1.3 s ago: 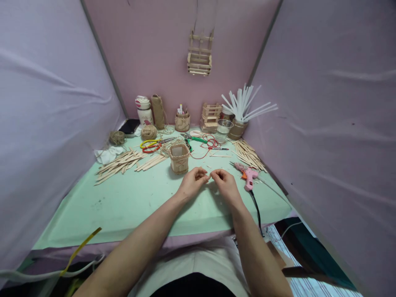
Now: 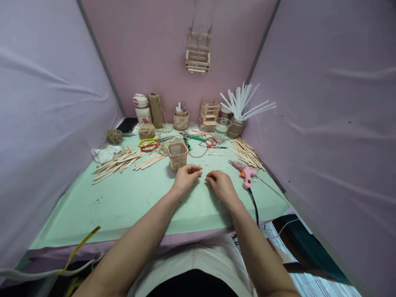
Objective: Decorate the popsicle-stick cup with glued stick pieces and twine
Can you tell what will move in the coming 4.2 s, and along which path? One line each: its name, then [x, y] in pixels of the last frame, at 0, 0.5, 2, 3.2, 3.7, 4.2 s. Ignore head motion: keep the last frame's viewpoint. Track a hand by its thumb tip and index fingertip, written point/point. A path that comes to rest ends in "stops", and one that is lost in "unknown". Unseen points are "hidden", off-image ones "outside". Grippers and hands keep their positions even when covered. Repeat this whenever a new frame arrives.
left hand: [205, 171]/[202, 169] [204, 170]/[201, 168] [205, 174]/[202, 168] [209, 174]/[206, 176] [207, 172]/[204, 175] [207, 170]/[204, 173]
right hand: [208, 178]/[205, 179] [207, 172]/[204, 174] [207, 168]/[207, 169] [210, 173]/[210, 177] [209, 171]/[207, 171] [207, 170]/[207, 168]

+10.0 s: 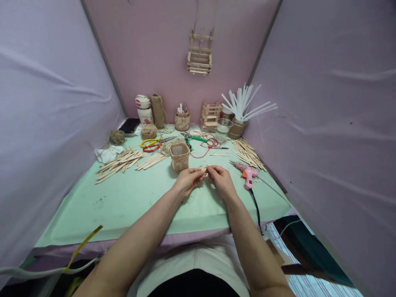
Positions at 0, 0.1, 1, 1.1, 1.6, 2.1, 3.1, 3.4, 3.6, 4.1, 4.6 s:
small ornament of glued stick pieces: [204, 170] [204, 170] [200, 166] [199, 165] [195, 159] [201, 169] stops
small cut stick piece: hidden hidden hidden hidden hidden hidden hidden hidden [218, 163] [204, 168] [203, 168]
left hand: [206, 171]/[206, 171] [206, 171]/[206, 171] [202, 164]/[198, 164] [199, 161]/[196, 162] [196, 160]/[193, 159] [203, 167]/[200, 168] [204, 170]/[202, 170] stops
right hand: [207, 167]/[205, 171] [207, 167]/[205, 170] [212, 169]/[210, 169] [214, 166]/[210, 165] [224, 168]/[221, 169] [226, 168]/[223, 169] [229, 166]/[227, 168] [227, 169]/[225, 169] [220, 163]/[218, 163] [208, 169]/[202, 169] [207, 170]/[201, 168]

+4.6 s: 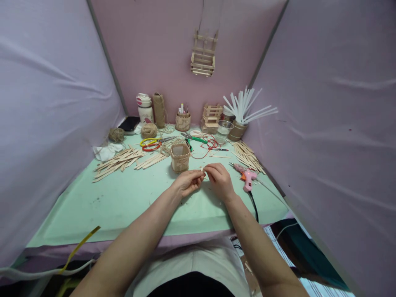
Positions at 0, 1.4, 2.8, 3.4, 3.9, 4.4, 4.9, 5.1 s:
pink hot glue gun: [248, 175] [248, 175] [248, 175] [248, 175] [249, 174] [248, 168] [231, 175] [229, 178]
small cut stick piece: [204, 169] [205, 170] [208, 170] [220, 176] hidden hidden hidden hidden
right hand: [208, 171]/[202, 170] [206, 168]/[206, 172] [209, 168]/[208, 171] [223, 175]/[219, 179] [242, 178]/[246, 187] [240, 172]/[243, 178] [225, 180]/[221, 179] [225, 180]/[220, 187]

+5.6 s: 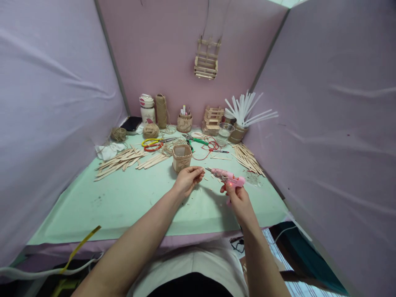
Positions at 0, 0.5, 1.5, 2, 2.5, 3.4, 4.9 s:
pink hot glue gun: [230, 179] [230, 179] [230, 180] [249, 172] [247, 175] stops
small cut stick piece: hidden hidden hidden hidden hidden [222, 178] [208, 172]
right hand: [227, 182]/[223, 189] [227, 182]/[223, 191] [227, 183]/[224, 193] [244, 169]/[240, 179] [246, 176]/[247, 177] [224, 178]/[223, 178] [209, 173]/[209, 173]

